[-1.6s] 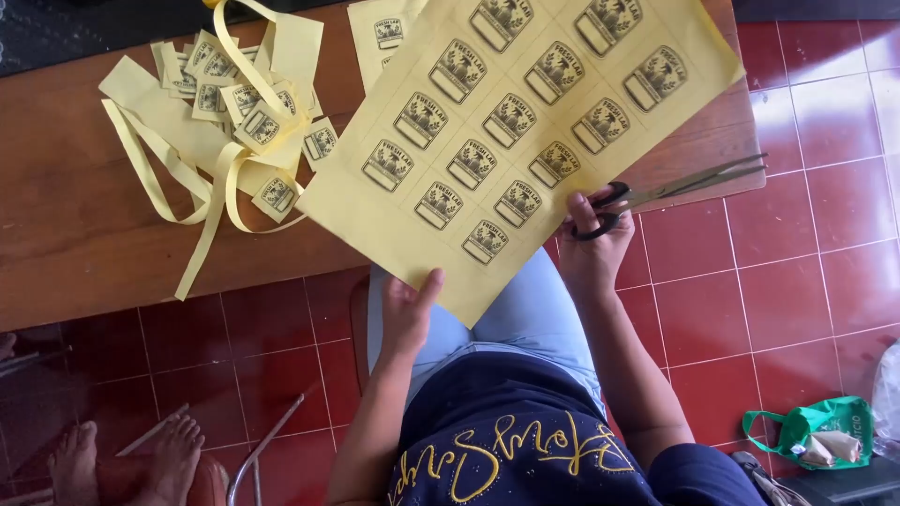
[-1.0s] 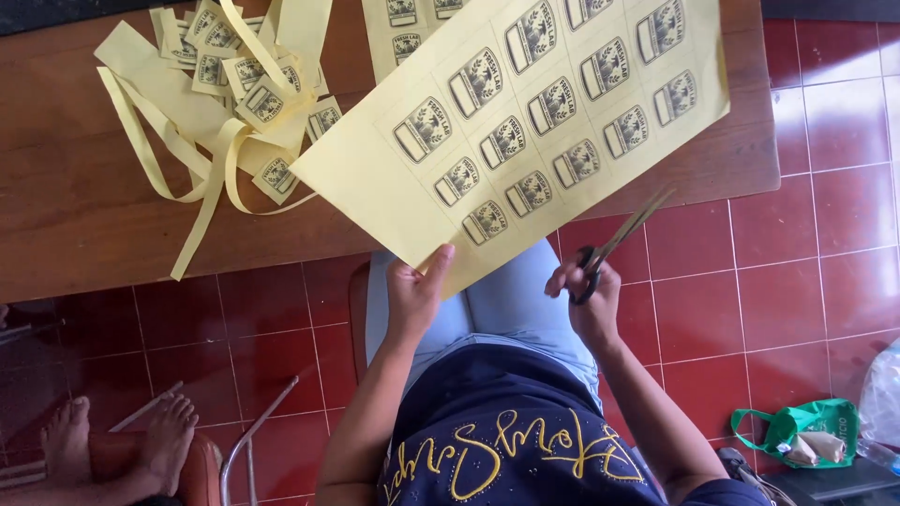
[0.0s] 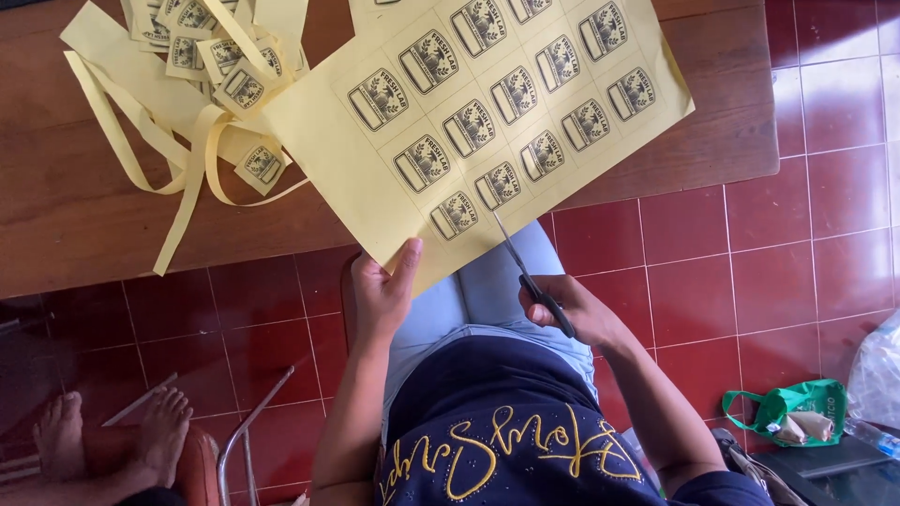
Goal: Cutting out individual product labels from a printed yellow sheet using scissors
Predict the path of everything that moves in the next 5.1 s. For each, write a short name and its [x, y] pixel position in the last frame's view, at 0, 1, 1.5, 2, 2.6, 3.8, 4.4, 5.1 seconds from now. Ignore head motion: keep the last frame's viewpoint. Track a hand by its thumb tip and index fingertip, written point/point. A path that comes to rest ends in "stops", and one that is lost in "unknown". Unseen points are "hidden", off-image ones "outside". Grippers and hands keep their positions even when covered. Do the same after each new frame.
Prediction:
yellow printed label sheet: [485, 110] [487, 107] [489, 105] [490, 103] [494, 105] [499, 105] [502, 108] [504, 115]
black-handled scissors: [526, 275] [498, 295] [502, 293] [503, 290] [503, 288] [496, 279] [493, 277] [491, 273]
left hand: [414, 251]/[414, 243] [430, 250]/[432, 240] [430, 244]/[432, 232] [431, 242]/[428, 227] [436, 251]/[432, 239] [446, 253]/[436, 238] [448, 261]/[440, 257] [451, 268]/[442, 263]
right hand: [521, 311]/[528, 319] [496, 336]/[513, 332] [497, 334]/[513, 329] [494, 334]/[519, 331] [494, 331]/[518, 328] [499, 324]/[509, 325] stops

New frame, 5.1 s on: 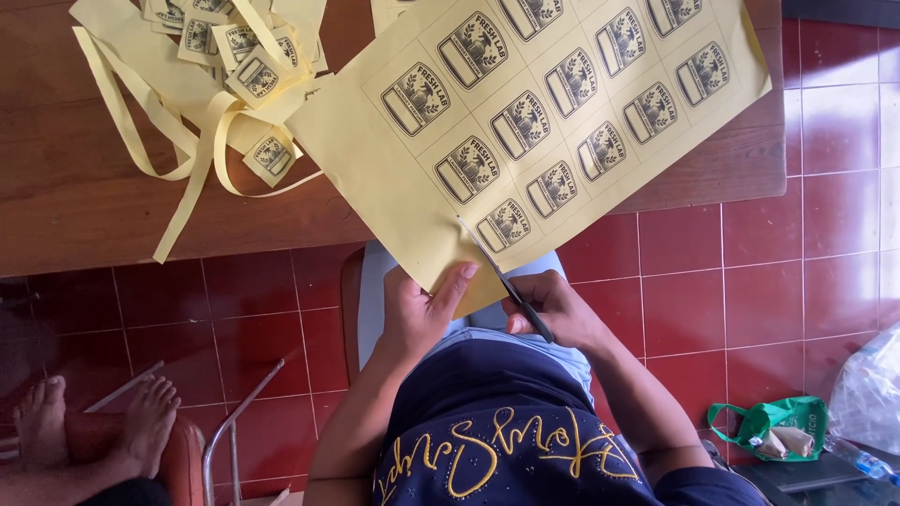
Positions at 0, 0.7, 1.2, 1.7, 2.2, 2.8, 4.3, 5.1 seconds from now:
yellow printed label sheet: [527, 119] [458, 182] [458, 181] [463, 176] [458, 168] [461, 166] [444, 69] [475, 35]
black-handled scissors: [502, 277] [502, 275] [503, 274] [500, 269] [504, 273] [505, 272] [525, 239] [515, 191]
left hand: [464, 270]/[455, 264] [472, 277]/[461, 263] [473, 279]/[463, 268] [466, 265]/[337, 220] [460, 257]/[435, 206] [463, 264]/[439, 208] [430, 89]/[406, 19] [437, 113]/[425, 26]
right hand: [507, 324]/[514, 326] [509, 325]/[511, 326] [505, 323]/[517, 325] [492, 313]/[510, 316] [498, 313]/[507, 316] [502, 321]/[493, 321] [552, 289]/[535, 295] [524, 240]/[513, 257]

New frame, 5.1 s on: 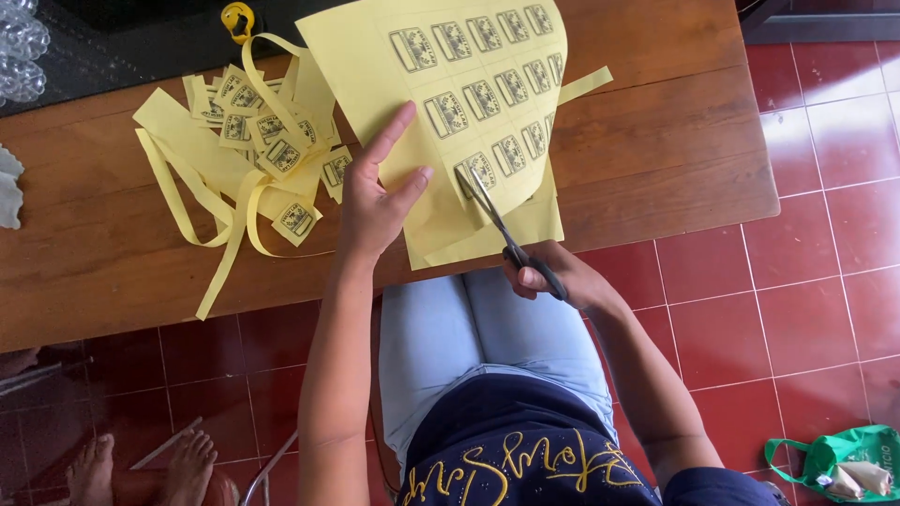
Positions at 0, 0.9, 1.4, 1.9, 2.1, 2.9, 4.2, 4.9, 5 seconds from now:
yellow printed label sheet: [453, 110] [459, 125] [460, 122] [456, 124] [458, 135] [460, 136] [456, 121] stops
black-handled scissors: [505, 233] [491, 223] [488, 221] [482, 221] [485, 224] [487, 224] [482, 199] stops
left hand: [427, 173]/[411, 107] [452, 211]/[436, 139] [450, 205]/[426, 131] [445, 205]/[429, 136] [452, 218]/[427, 142] [457, 221]/[424, 141] [451, 202]/[420, 121] stops
right hand: [514, 277]/[511, 293] [486, 251]/[488, 277] [484, 253]/[485, 276] [481, 251]/[485, 287] [478, 258]/[485, 275] [483, 261]/[492, 270] [470, 238]/[485, 255] [458, 229]/[480, 248] [468, 233]/[488, 251]

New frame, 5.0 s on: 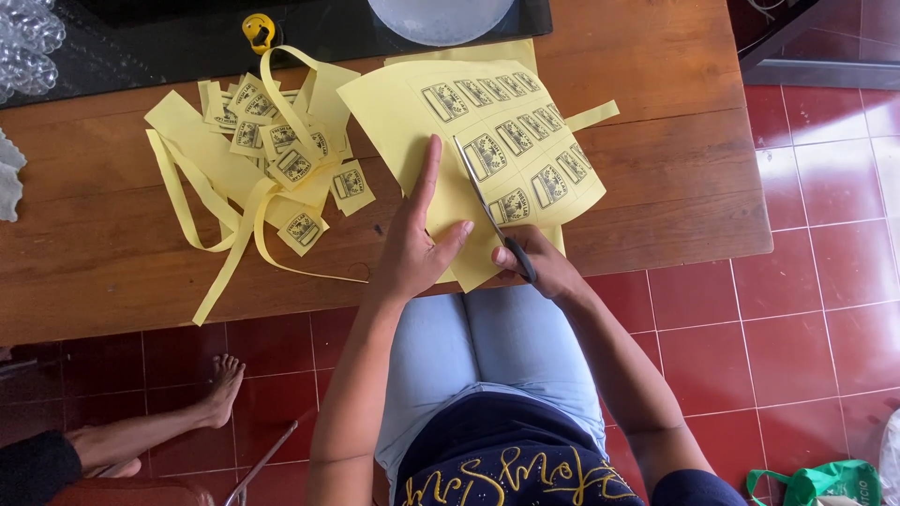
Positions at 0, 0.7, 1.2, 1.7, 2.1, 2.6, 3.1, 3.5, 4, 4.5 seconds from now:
yellow printed label sheet: [478, 148] [481, 148] [483, 149] [484, 152] [488, 154] [495, 158] [509, 166] stops
black-handled scissors: [491, 218] [490, 215] [489, 212] [488, 210] [490, 211] [493, 215] [492, 248] stops
left hand: [467, 225]/[436, 139] [468, 226]/[437, 138] [467, 229]/[438, 141] [467, 231]/[438, 144] [474, 235]/[445, 148] [479, 246]/[455, 164] [457, 223]/[433, 169] [458, 228]/[432, 170] stops
right hand: [478, 254]/[496, 272] [478, 252]/[494, 271] [472, 241]/[493, 262] [485, 242]/[502, 259] [488, 243]/[503, 262] [490, 250]/[503, 264] [479, 284]/[494, 287] stops

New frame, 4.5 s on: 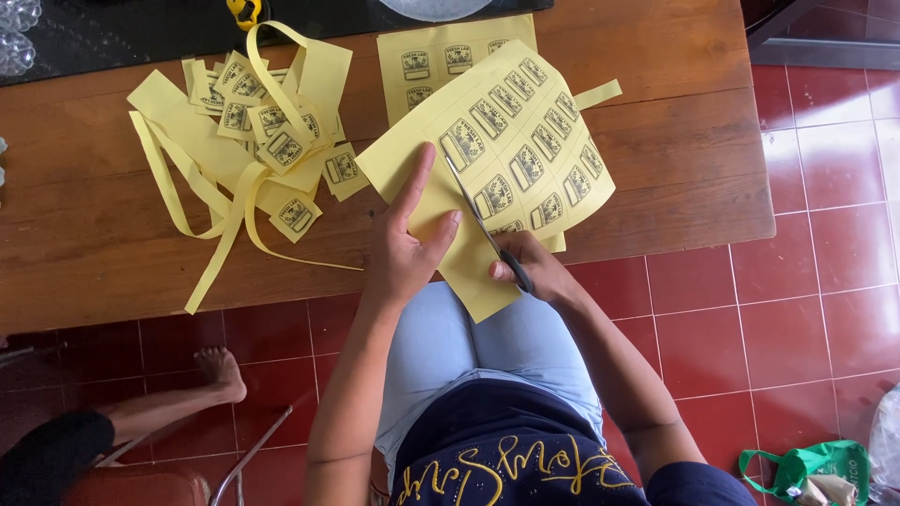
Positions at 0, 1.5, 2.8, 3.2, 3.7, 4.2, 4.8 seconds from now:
yellow printed label sheet: [509, 150] [514, 155] [517, 150] [520, 148] [522, 152] [524, 156] [533, 154]
black-handled scissors: [485, 231] [484, 229] [483, 224] [484, 222] [484, 219] [484, 218] [485, 211]
left hand: [458, 215]/[432, 147] [458, 218]/[425, 142] [459, 222]/[427, 140] [462, 224]/[432, 143] [465, 224]/[433, 141] stops
right hand: [477, 269]/[489, 277] [479, 266]/[488, 273] [470, 259]/[480, 263] [475, 258]/[484, 262] [480, 252]/[488, 260] [481, 250]/[487, 257] [483, 249]/[495, 256]

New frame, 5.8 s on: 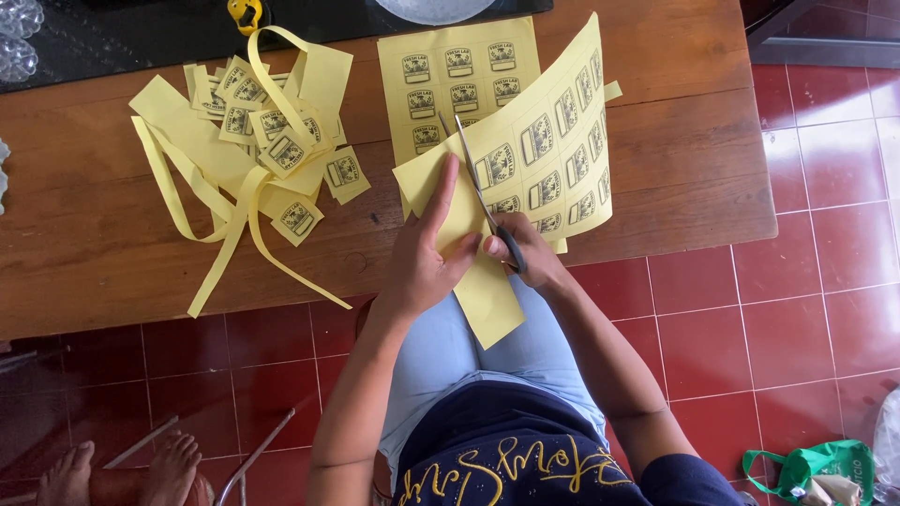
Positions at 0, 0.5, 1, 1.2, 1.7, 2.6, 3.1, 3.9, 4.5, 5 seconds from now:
yellow printed label sheet: [540, 157] [544, 158] [539, 150] [530, 146] [480, 152] [480, 152] [489, 149] [490, 146] [486, 166] [494, 188]
black-handled scissors: [484, 205] [482, 197] [461, 172] [450, 166] [508, 166] [544, 195] [529, 193] [538, 185] [551, 182] [612, 197]
wide blank yellow paper strip: hidden hidden [452, 233] [445, 225] [354, 156] [346, 149] [333, 151] stops
left hand: [478, 232]/[453, 146] [481, 235]/[458, 148] [463, 213]/[434, 137] [456, 203]/[423, 136] [341, 146]/[320, 89] [409, 124]/[401, 95] [415, 124]/[400, 116] [426, 95]/[407, 128] [432, 190]/[419, 184] [457, 257]/[447, 267]
right hand: [478, 243]/[492, 253] [475, 239]/[493, 250] [458, 204]/[474, 224] [446, 199]/[465, 220] [490, 198]/[491, 204] [555, 203]/[566, 194] [545, 209]/[553, 194] [562, 191]/[569, 187] [567, 199]/[573, 179] [573, 224]/[581, 225]

